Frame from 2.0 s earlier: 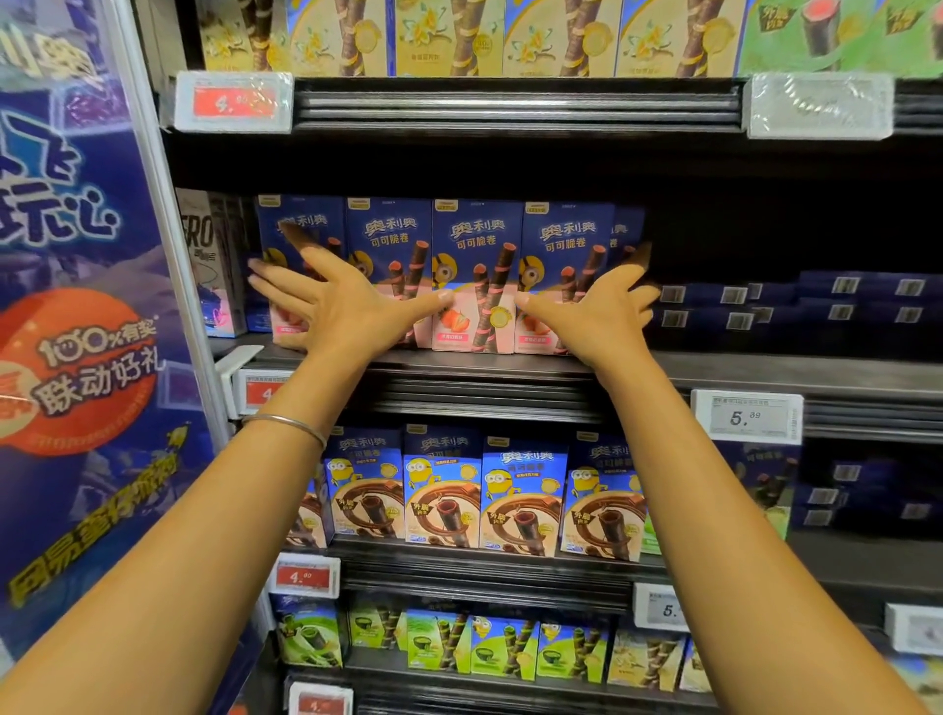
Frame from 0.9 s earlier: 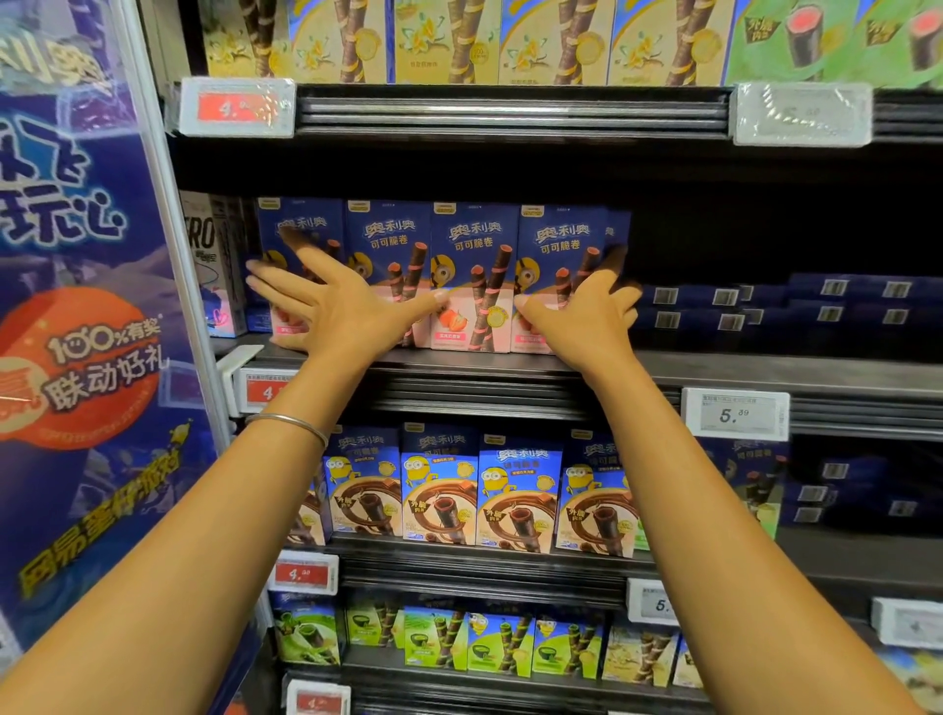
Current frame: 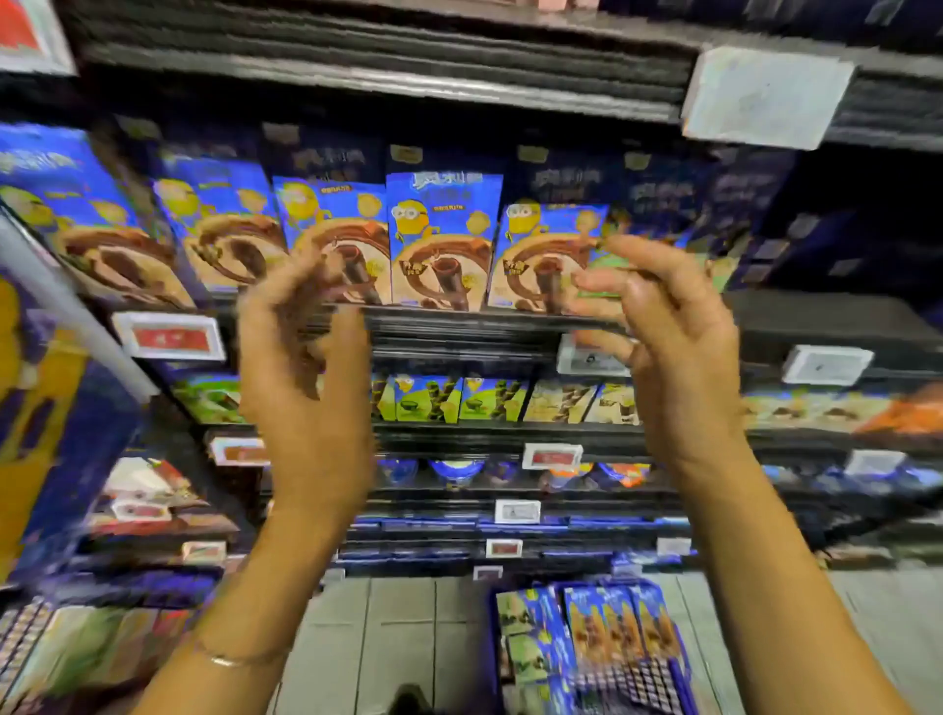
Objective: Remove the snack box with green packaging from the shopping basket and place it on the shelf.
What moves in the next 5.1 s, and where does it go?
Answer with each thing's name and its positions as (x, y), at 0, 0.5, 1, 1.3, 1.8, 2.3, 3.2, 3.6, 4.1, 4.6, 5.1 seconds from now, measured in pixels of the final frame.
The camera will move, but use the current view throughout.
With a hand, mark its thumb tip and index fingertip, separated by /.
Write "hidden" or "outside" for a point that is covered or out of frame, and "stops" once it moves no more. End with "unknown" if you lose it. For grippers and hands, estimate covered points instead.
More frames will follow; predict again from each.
green and blue Oreo wafer-stick box: (533, 653) (533, 653) (533, 653) (533, 653) (546, 661) (553, 648) (496, 628) (514, 643) (507, 643) (501, 643) (494, 643)
green and blue Oreo wafer-stick box: (526, 610) (526, 610) (526, 610) (526, 610) (526, 610) (526, 610) (569, 641) (541, 645) (524, 655) (517, 651) (519, 647)
green and blue Oreo cocoa-roll box: (539, 697) (539, 697) (539, 697) (539, 697) (539, 697) (539, 697) (539, 697) (539, 697) (539, 697) outside (558, 714)
left hand: (338, 309)/(321, 274) (542, 660)/(556, 671) (527, 661)/(537, 682) (514, 621)/(512, 634) (541, 642)/(532, 633) (554, 641)/(554, 637) (490, 619)/(501, 630) (523, 631)/(537, 629) (526, 646)/(533, 652) (520, 644)/(524, 647) (524, 643)/(519, 641)
right hand: (628, 275)/(619, 243) (679, 645)/(667, 639) (596, 691)/(599, 707) (564, 656)/(568, 676) (574, 670)/(573, 688) (584, 621)/(575, 636) (584, 631)/(575, 590) (549, 620)/(544, 616) (547, 665)/(544, 659) outside/(551, 692) (573, 714)/(571, 678)

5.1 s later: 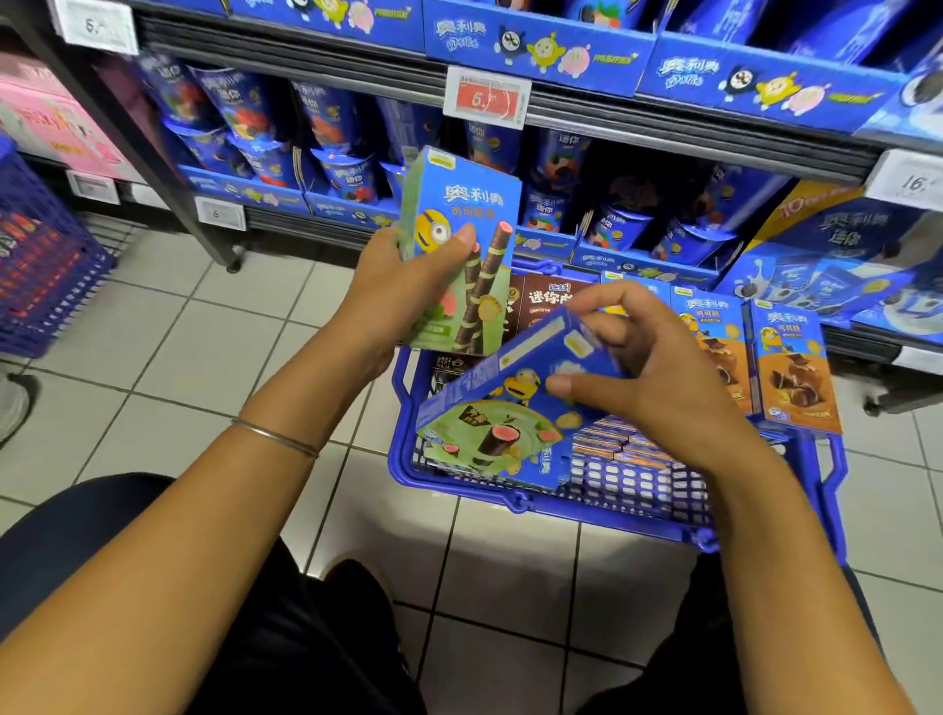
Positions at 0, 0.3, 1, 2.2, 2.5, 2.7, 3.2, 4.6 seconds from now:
green and blue Oreo wafer-stick box: (461, 255) (481, 266) hidden hidden (432, 238) (471, 268) hidden hidden
green and blue Oreo cocoa-roll box: (516, 395) (537, 323) (521, 286) (496, 262) (489, 258) (507, 279) (503, 294) hidden
green and blue Oreo cocoa-roll box: (504, 460) (504, 460) (504, 460) (532, 420) (633, 378) (621, 321) (600, 316) (542, 303)
green and blue Oreo cocoa-roll box: hidden hidden hidden (513, 456) (513, 456) (513, 456) (513, 456) (492, 444)
left hand: (471, 237)/(465, 248) (500, 231)/(521, 285) (517, 268)/(534, 286) (484, 233)/(510, 251) (486, 230)/(472, 244) (521, 251)/(495, 258) (560, 254)/(549, 276) (523, 276)/(513, 266)
right hand: (551, 382)/(569, 318) (551, 254)/(562, 220) (627, 228)/(600, 248) (565, 401)/(575, 365) (643, 312)/(652, 285) (639, 248)/(632, 253) (589, 231)/(593, 241) (519, 442)/(534, 459)

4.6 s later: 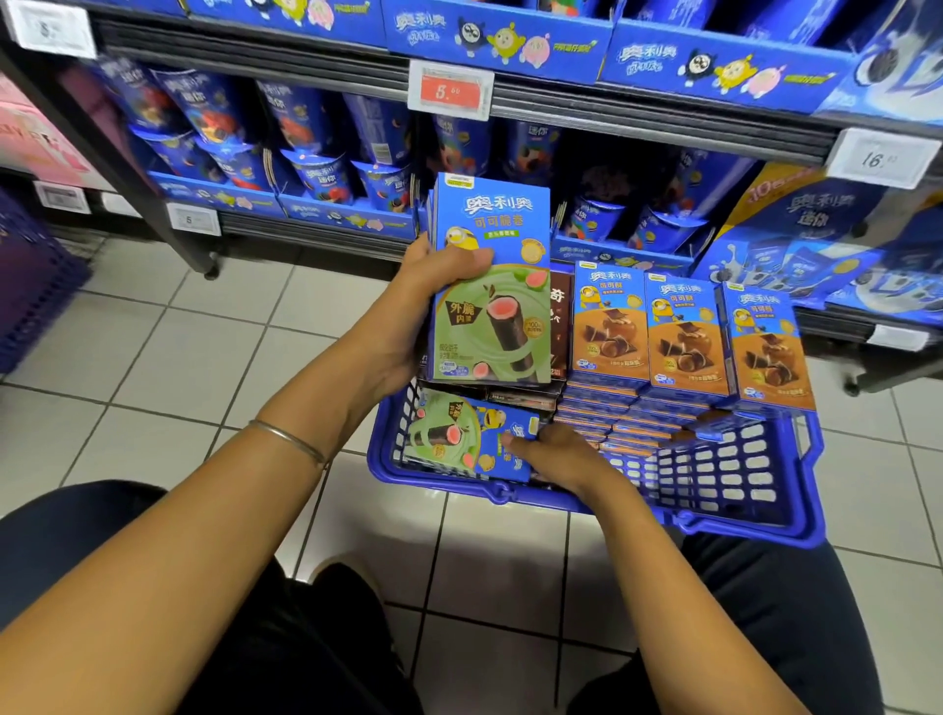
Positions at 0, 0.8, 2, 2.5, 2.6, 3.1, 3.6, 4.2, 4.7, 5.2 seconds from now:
green and blue Oreo cocoa-roll box: (492, 280) (439, 230) (407, 71) hidden hidden hidden hidden hidden hidden hidden
green and blue Oreo cocoa-roll box: (471, 436) (557, 370) outside hidden hidden hidden hidden hidden hidden hidden
left hand: (488, 263)/(483, 256) (429, 215)/(455, 212) (446, 12)/(455, 94) unknown
right hand: (501, 434)/(516, 450) (599, 340)/(584, 321) outside/(605, 28) unknown

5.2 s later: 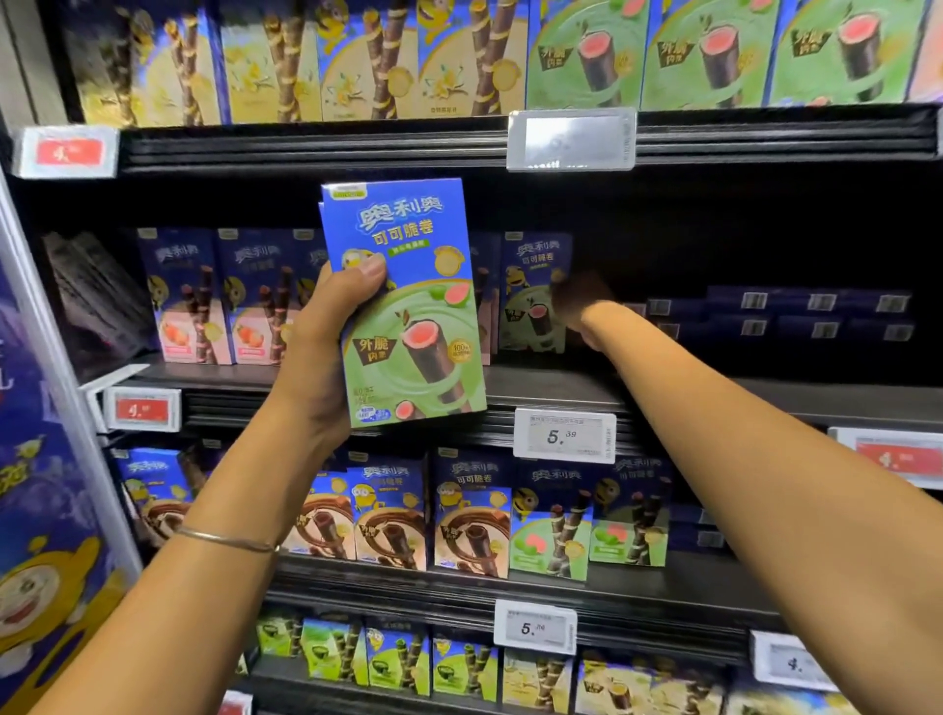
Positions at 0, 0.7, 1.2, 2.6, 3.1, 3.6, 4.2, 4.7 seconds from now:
green and blue Oreo cocoa-roll box: (326, 236) (358, 240) (419, 290) (494, 294) (495, 300) (495, 299) (504, 294) (544, 298)
green and blue Oreo cocoa-roll box: (405, 302) (437, 303) (494, 310) hidden (604, 294) (598, 293) (612, 294) (620, 289)
green and blue Oreo cocoa-roll box: (535, 292) (537, 293) (614, 285) (614, 285) (614, 285) (614, 285) (614, 285) hidden
left hand: (384, 272)/(413, 261) (417, 274)/(441, 263) (488, 260)/(478, 266) (475, 226)/(455, 237) (470, 235)/(458, 242) (472, 232)/(463, 242) (482, 231)/(474, 243) (496, 212)/(510, 240)
right hand: (556, 280)/(557, 287) (560, 268)/(557, 272) (510, 307)/(529, 275) unknown

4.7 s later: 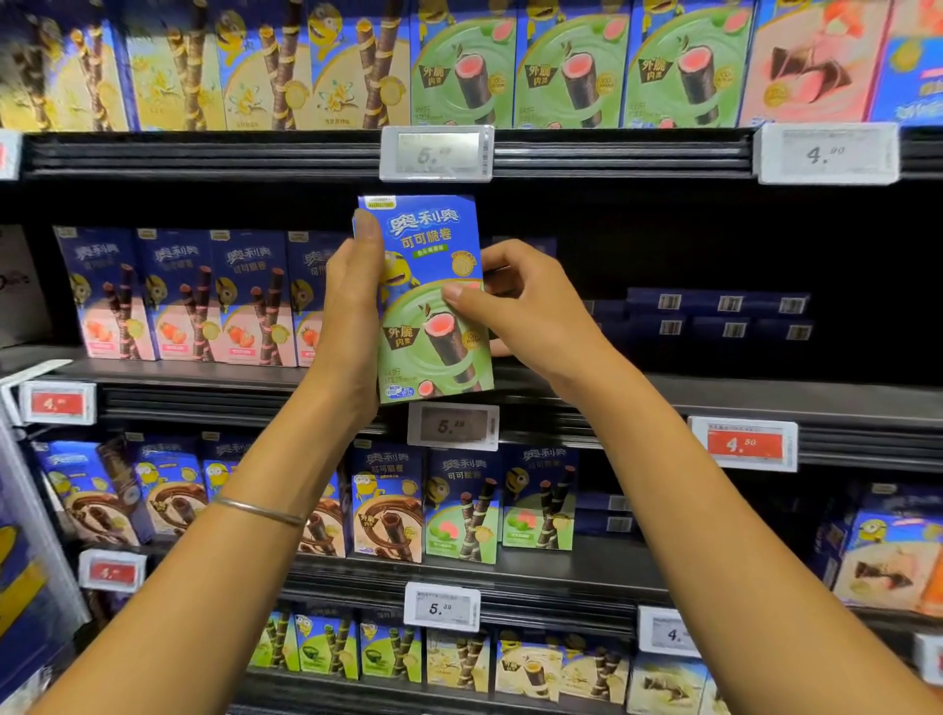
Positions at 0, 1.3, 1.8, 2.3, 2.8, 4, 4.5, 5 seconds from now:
green and blue Oreo wafer-stick box: hidden hidden hidden hidden (386, 309) (362, 300) (401, 300) (545, 306)
green and blue Oreo wafer-stick box: hidden (445, 294) (444, 301) (488, 307) (524, 295) (459, 296) (462, 297) (484, 296)
green and blue Oreo cocoa-roll box: (427, 298) (600, 298) (586, 298) stops
left hand: (367, 219)/(402, 244) (382, 222)/(413, 242) (382, 231)/(410, 256) (432, 231)/(452, 245) (350, 292)/(340, 244) (322, 277)/(311, 244) (366, 277)/(360, 256) (483, 277)/(464, 212)
right hand: (446, 288)/(462, 275) (611, 285)/(622, 289) (594, 289)/(605, 282) (510, 260)/(527, 257) (533, 279)/(554, 260) (468, 279)/(492, 267) (462, 270)/(468, 279) (560, 321)/(569, 325)

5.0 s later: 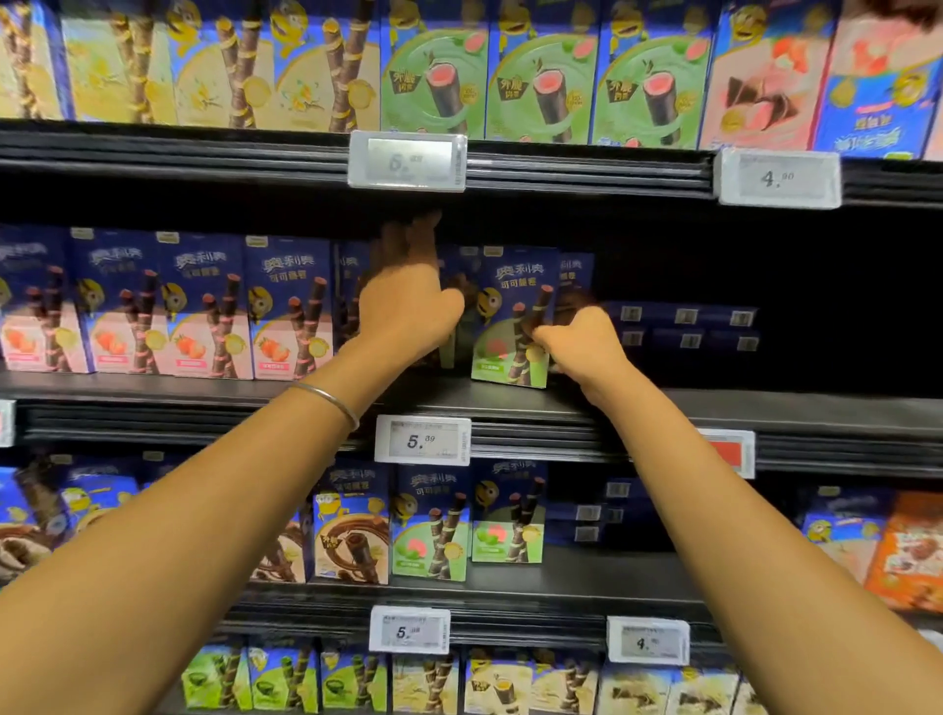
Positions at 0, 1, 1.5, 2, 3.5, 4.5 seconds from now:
green and blue Oreo wafer-stick box: (514, 317) (497, 310) (496, 310) (496, 308) hidden hidden
green and blue Oreo wafer-stick box: (454, 307) (426, 311) (428, 310) (427, 311) hidden hidden
left hand: (453, 287)/(434, 221) (487, 346)/(465, 240) (486, 345)/(464, 242) (492, 337)/(468, 219) outside outside
right hand: (530, 333)/(539, 336) (521, 288)/(589, 280) (512, 287)/(559, 282) (528, 283)/(550, 283) outside outside

